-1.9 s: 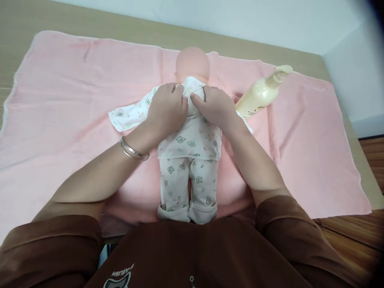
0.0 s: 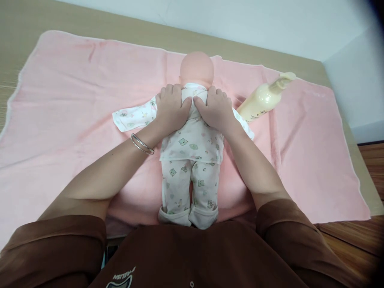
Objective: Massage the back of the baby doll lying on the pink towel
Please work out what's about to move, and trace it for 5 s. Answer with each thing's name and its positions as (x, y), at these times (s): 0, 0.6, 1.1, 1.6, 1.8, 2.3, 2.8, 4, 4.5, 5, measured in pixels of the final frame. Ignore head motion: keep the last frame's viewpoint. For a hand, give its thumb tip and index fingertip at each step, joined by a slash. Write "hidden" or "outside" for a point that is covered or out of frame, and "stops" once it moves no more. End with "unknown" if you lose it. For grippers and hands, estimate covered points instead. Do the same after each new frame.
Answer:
left hand: (189, 97)/(187, 92) (189, 99)/(187, 97) (187, 94)/(189, 104) (189, 105)/(194, 102) (187, 98)/(190, 102) (195, 95)/(187, 92) (188, 99)/(187, 94) (188, 102)/(191, 94) (189, 97)/(189, 95) (190, 101)/(192, 101)
right hand: (194, 96)/(203, 99) (194, 96)/(204, 97) (194, 104)/(200, 98) unknown

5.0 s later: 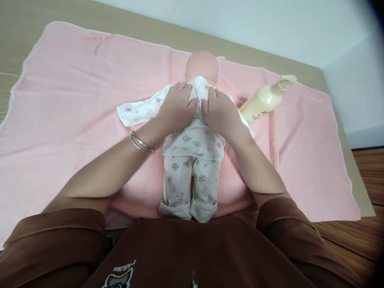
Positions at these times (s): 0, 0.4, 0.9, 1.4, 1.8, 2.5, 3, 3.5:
left hand: (194, 99)/(196, 99) (200, 99)/(197, 99) (193, 97)/(194, 98) (193, 97)/(192, 94) (193, 97)/(191, 94) (185, 98)/(184, 95) (189, 95)/(188, 94) (189, 95)/(190, 93)
right hand: (203, 99)/(208, 94) (203, 95)/(206, 100) (201, 102)/(203, 105) (200, 95)/(207, 99) (201, 96)/(208, 96) (210, 95)/(207, 94) (202, 98)/(204, 76) (202, 103)/(204, 82)

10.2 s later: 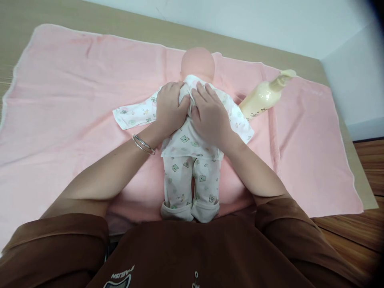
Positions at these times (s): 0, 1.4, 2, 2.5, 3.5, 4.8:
left hand: (186, 96)/(188, 89) (191, 104)/(193, 93) (189, 99)/(193, 97) (190, 96)/(186, 101) (191, 98)/(188, 92) (187, 98)/(190, 101)
right hand: (195, 107)/(193, 88) (205, 93)/(202, 99) (203, 96)/(203, 99) (199, 105)/(200, 99) (199, 94)/(206, 97) (200, 96)/(201, 103)

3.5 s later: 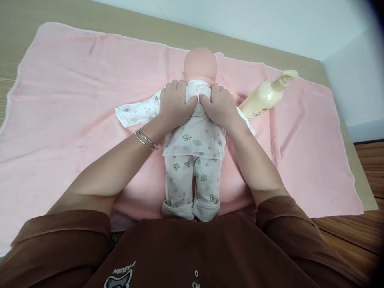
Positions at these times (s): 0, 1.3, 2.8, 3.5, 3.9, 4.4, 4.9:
left hand: (193, 97)/(189, 91) (189, 97)/(192, 100) (194, 96)/(194, 97) (193, 94)/(192, 95) (193, 95)/(190, 91) (192, 96)/(189, 93) (190, 93)/(191, 91)
right hand: (201, 94)/(207, 96) (202, 95)/(203, 102) (202, 94)/(202, 98) (202, 94)/(204, 98) (201, 95)/(206, 95) (201, 96)/(207, 94) (204, 90)/(196, 75)

